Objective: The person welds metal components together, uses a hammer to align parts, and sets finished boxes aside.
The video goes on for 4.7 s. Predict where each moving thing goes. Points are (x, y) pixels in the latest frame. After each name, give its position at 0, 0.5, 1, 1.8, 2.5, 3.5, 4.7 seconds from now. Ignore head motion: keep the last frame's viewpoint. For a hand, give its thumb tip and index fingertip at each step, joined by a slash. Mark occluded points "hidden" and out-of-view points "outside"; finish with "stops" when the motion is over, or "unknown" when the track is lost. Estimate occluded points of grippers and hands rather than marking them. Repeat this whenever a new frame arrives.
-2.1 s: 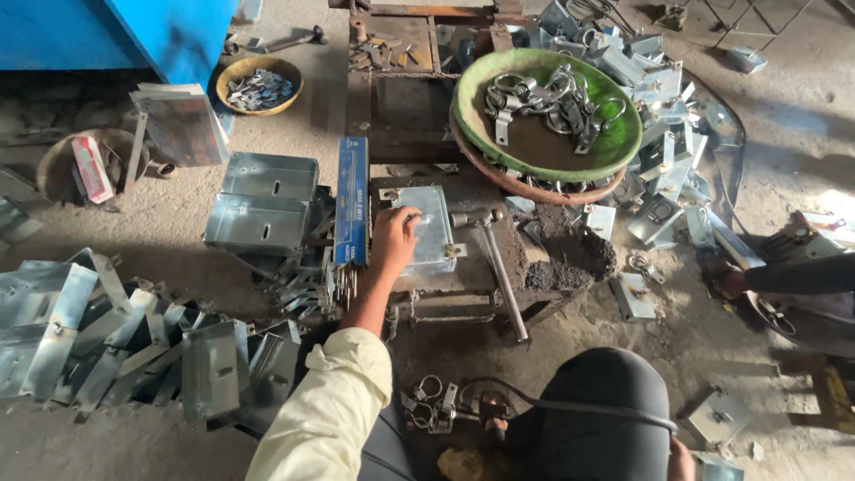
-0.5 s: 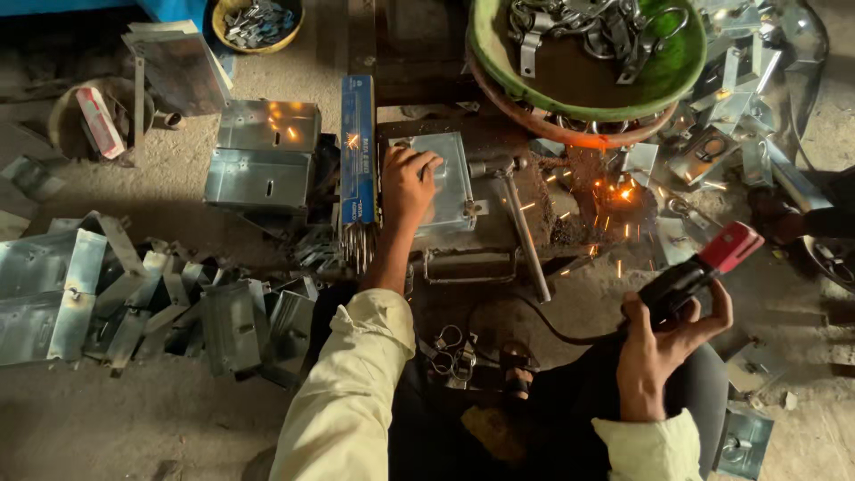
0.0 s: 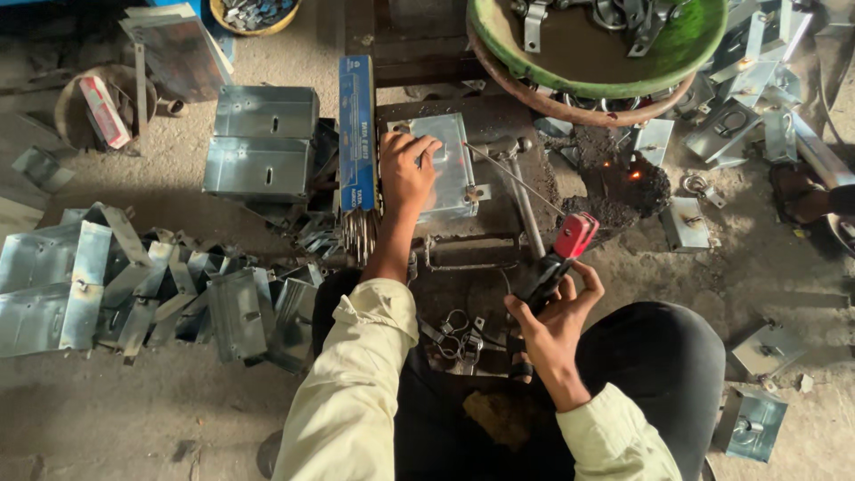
red and black welding electrode holder: (557, 262) (543, 263) (539, 259) (541, 257) (762, 358) (687, 366) (687, 366)
galvanized metal box with tabs: (438, 167) (439, 169) (437, 164) (435, 166) (436, 168) (389, 145) (463, 173)
left hand: (433, 147)/(434, 143) (435, 149)/(435, 146) (431, 150)/(435, 143) (430, 148)/(432, 139) (437, 146)/(427, 136) (349, 161)/(375, 176) (443, 217)/(400, 153)
right hand: (513, 299)/(574, 264) (501, 300)/(559, 264) (499, 298)/(556, 262) (500, 299)/(555, 262) (760, 373)/(780, 359) (737, 353)/(725, 343) (715, 372)/(655, 398)

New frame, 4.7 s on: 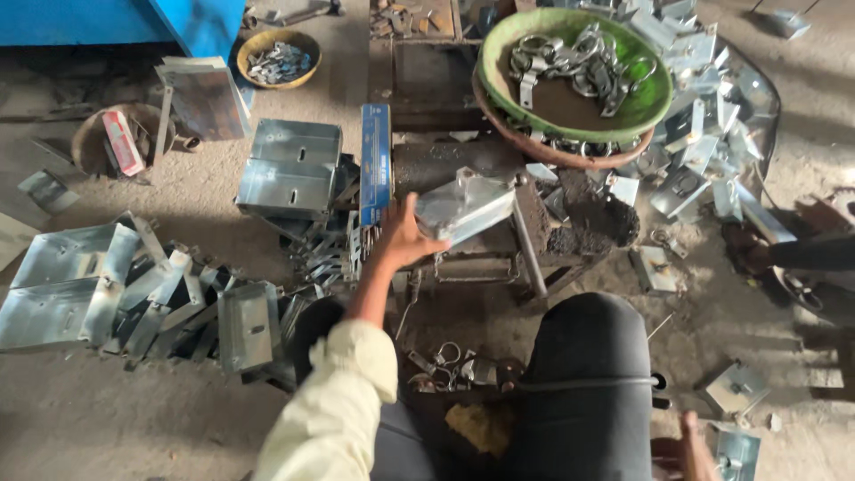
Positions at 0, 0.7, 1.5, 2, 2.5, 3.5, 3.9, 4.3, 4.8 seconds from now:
red and black welding electrode holder: (659, 391) (677, 252) (574, 259) (569, 255) (567, 252) (573, 253) (503, 288) (427, 306) (406, 286)
left hand: (445, 249)/(410, 195) (415, 261)/(388, 226) (384, 255)/(371, 235) (377, 252)/(367, 231) (379, 253)/(369, 233) (380, 252)/(369, 233) (353, 246)/(341, 233) (331, 248)/(319, 243) (336, 246)/(323, 240)
right hand: (684, 399)/(635, 430) (648, 283)/(664, 258) (538, 287)/(593, 251) (537, 289)/(582, 249) (536, 285)/(581, 249) (550, 282)/(585, 247) (478, 334)/(515, 284) (433, 353)/(425, 301) (414, 334)/(403, 279)

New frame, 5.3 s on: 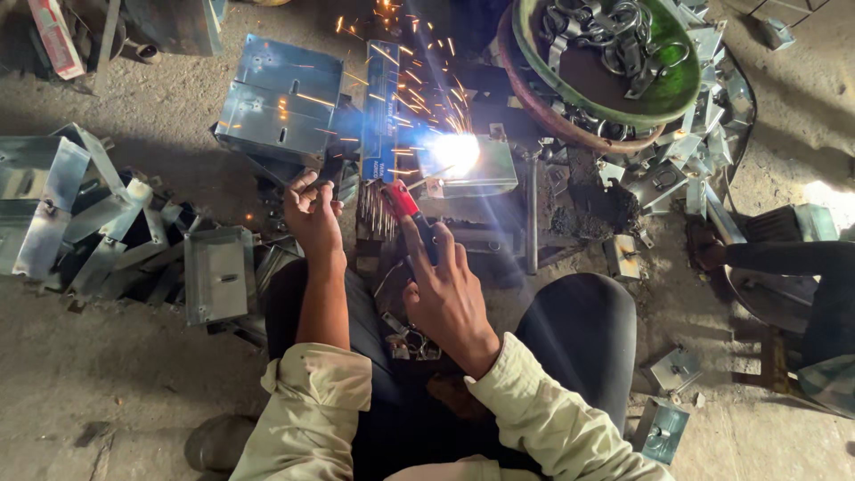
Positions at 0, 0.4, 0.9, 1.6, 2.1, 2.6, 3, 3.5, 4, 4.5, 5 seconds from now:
red and black welding electrode holder: (413, 222) (412, 220) (416, 214) (657, 385) (652, 375) stops
galvanized metal box with tabs: (468, 164) (468, 164) (468, 164) (468, 164) (477, 149) (691, 247) hidden hidden hidden hidden hidden
galvanized metal box with tabs: (219, 274) (219, 274) (219, 274) (219, 274) (219, 274) (219, 274) (219, 274) (231, 271) (241, 268) (210, 229) (486, 172)
left hand: (329, 184)/(315, 174) (328, 182)/(313, 173) (321, 184)/(307, 174) (435, 214)/(413, 138) (440, 157)/(405, 151) (646, 318)/(629, 303) (426, 262)/(420, 224) (226, 305)/(223, 293) (274, 314)/(244, 296) (161, 268)/(172, 256) (477, 212)/(477, 198)
right hand: (417, 285)/(410, 213) (419, 284)/(409, 211) (418, 281)/(410, 210) (667, 372)/(642, 371) (703, 368)/(702, 355) (643, 310)/(661, 304) (664, 427)/(659, 423) (720, 258)/(723, 242) (526, 281)/(517, 266) (511, 277)/(502, 264) (524, 271)/(520, 257)

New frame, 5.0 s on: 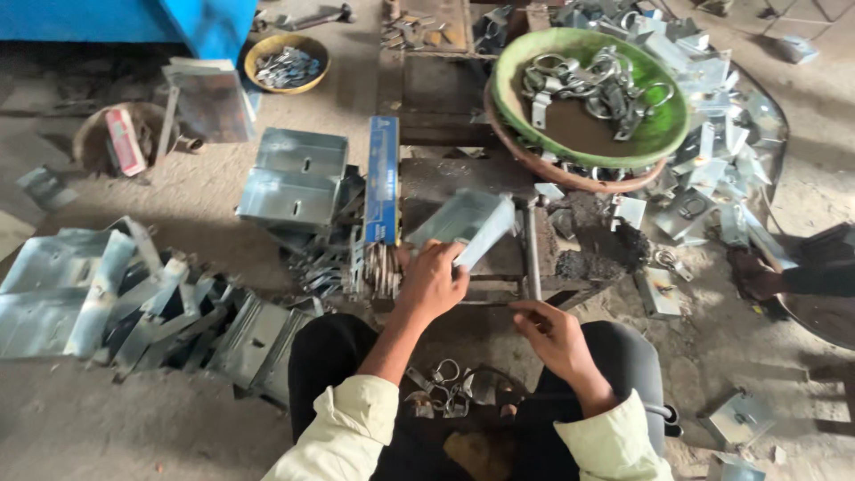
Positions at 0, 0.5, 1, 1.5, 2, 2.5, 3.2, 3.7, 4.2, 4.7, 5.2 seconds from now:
galvanized metal box with tabs: (464, 230) (478, 244) (478, 282) (480, 280) (481, 270) (478, 277) stops
ball-peen hammer: (532, 244) (532, 244) (532, 244) (532, 244) (532, 244) (532, 244) (528, 237) (574, 300) (759, 404) (736, 388) (578, 278)
metal ring latch: hidden hidden hidden (619, 124) (512, 218) (469, 269) (479, 279) stops
left hand: (462, 267)/(462, 253) (466, 297)/(471, 297) (475, 345)/(471, 341) (490, 310)/(485, 311) (471, 252)/(488, 245) (482, 286)/(477, 276) (503, 341)/(484, 306) (495, 333)/(494, 302) stops
right hand: (518, 319)/(514, 305) (542, 290)/(536, 275) (582, 145)/(599, 112) (605, 135)/(640, 110) (563, 237)/(562, 207) (481, 282)/(479, 265) (526, 275)/(538, 270) (550, 360)/(547, 339) (619, 405)/(615, 391) (712, 402)/(658, 367) (571, 331)/(559, 322)

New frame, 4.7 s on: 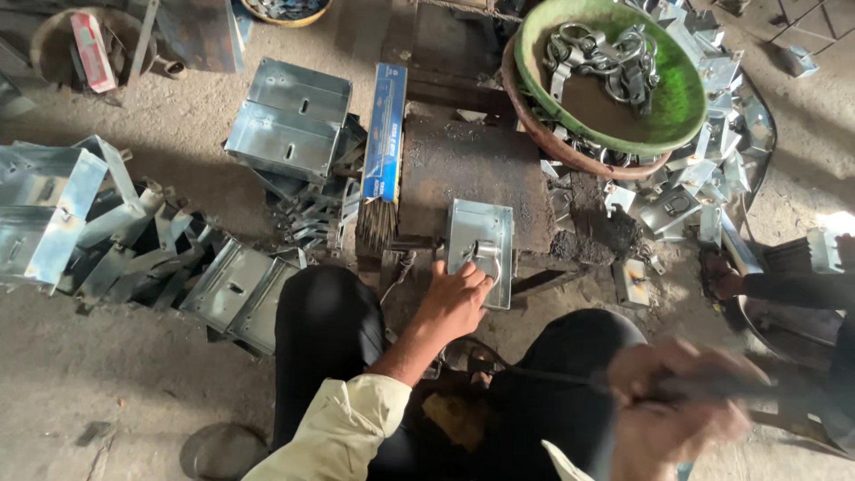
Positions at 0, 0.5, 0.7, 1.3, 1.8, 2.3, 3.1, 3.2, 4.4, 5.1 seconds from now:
galvanized metal box with tabs: (478, 253) (478, 254) (477, 253) (477, 248) (472, 254) (452, 188) (461, 183) (457, 184) (456, 194) (450, 200)
ball-peen hammer: (748, 389) (586, 266) (520, 279) (538, 264) (518, 258) (546, 292) (524, 240) (500, 241) (528, 214) (528, 214)
left hand: (484, 312)/(489, 283) (483, 314)/(486, 277) (481, 314)/(485, 281) (483, 309)/(480, 282) (471, 314)/(470, 294) (476, 136)/(454, 152) (473, 130)/(458, 159) (470, 129)/(456, 156) (446, 248)/(441, 257) (451, 177)/(452, 172)
right hand: (714, 400)/(662, 361) (568, 317)/(555, 307) (531, 312)/(536, 307) (529, 300)/(533, 296) (523, 287)/(526, 290) (537, 306)/(528, 305) (512, 277)/(504, 278) (507, 272)/(502, 274) (712, 401)/(699, 396) (757, 400)/(730, 374)

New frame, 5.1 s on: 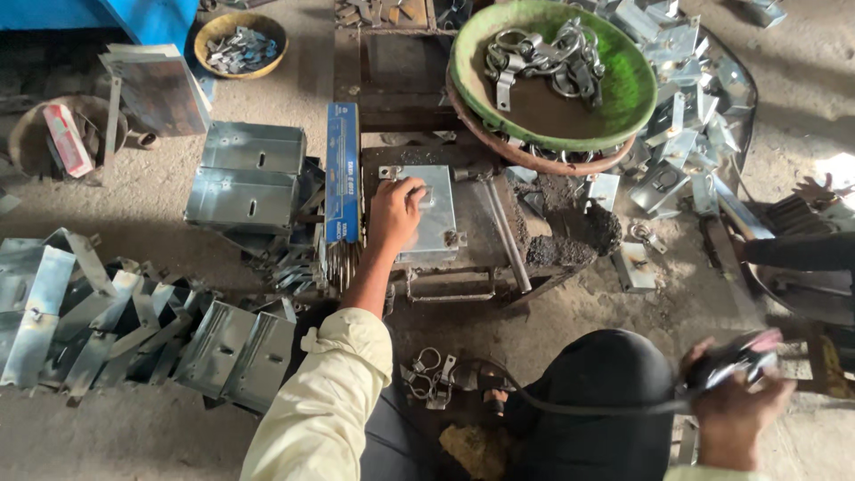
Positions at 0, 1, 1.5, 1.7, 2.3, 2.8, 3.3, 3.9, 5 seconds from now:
red and black welding electrode holder: (732, 363) (532, 283) (527, 284) (522, 284) (516, 285) (516, 283) (513, 284) (510, 287) (657, 405)
right hand: (779, 368)/(747, 342) (497, 305)/(537, 282) (492, 306)/(532, 281) (489, 307)/(527, 282) (484, 309)/(521, 283) (483, 309)/(521, 283) (482, 309)/(519, 283) (476, 311)/(515, 283) (674, 394)/(649, 390)

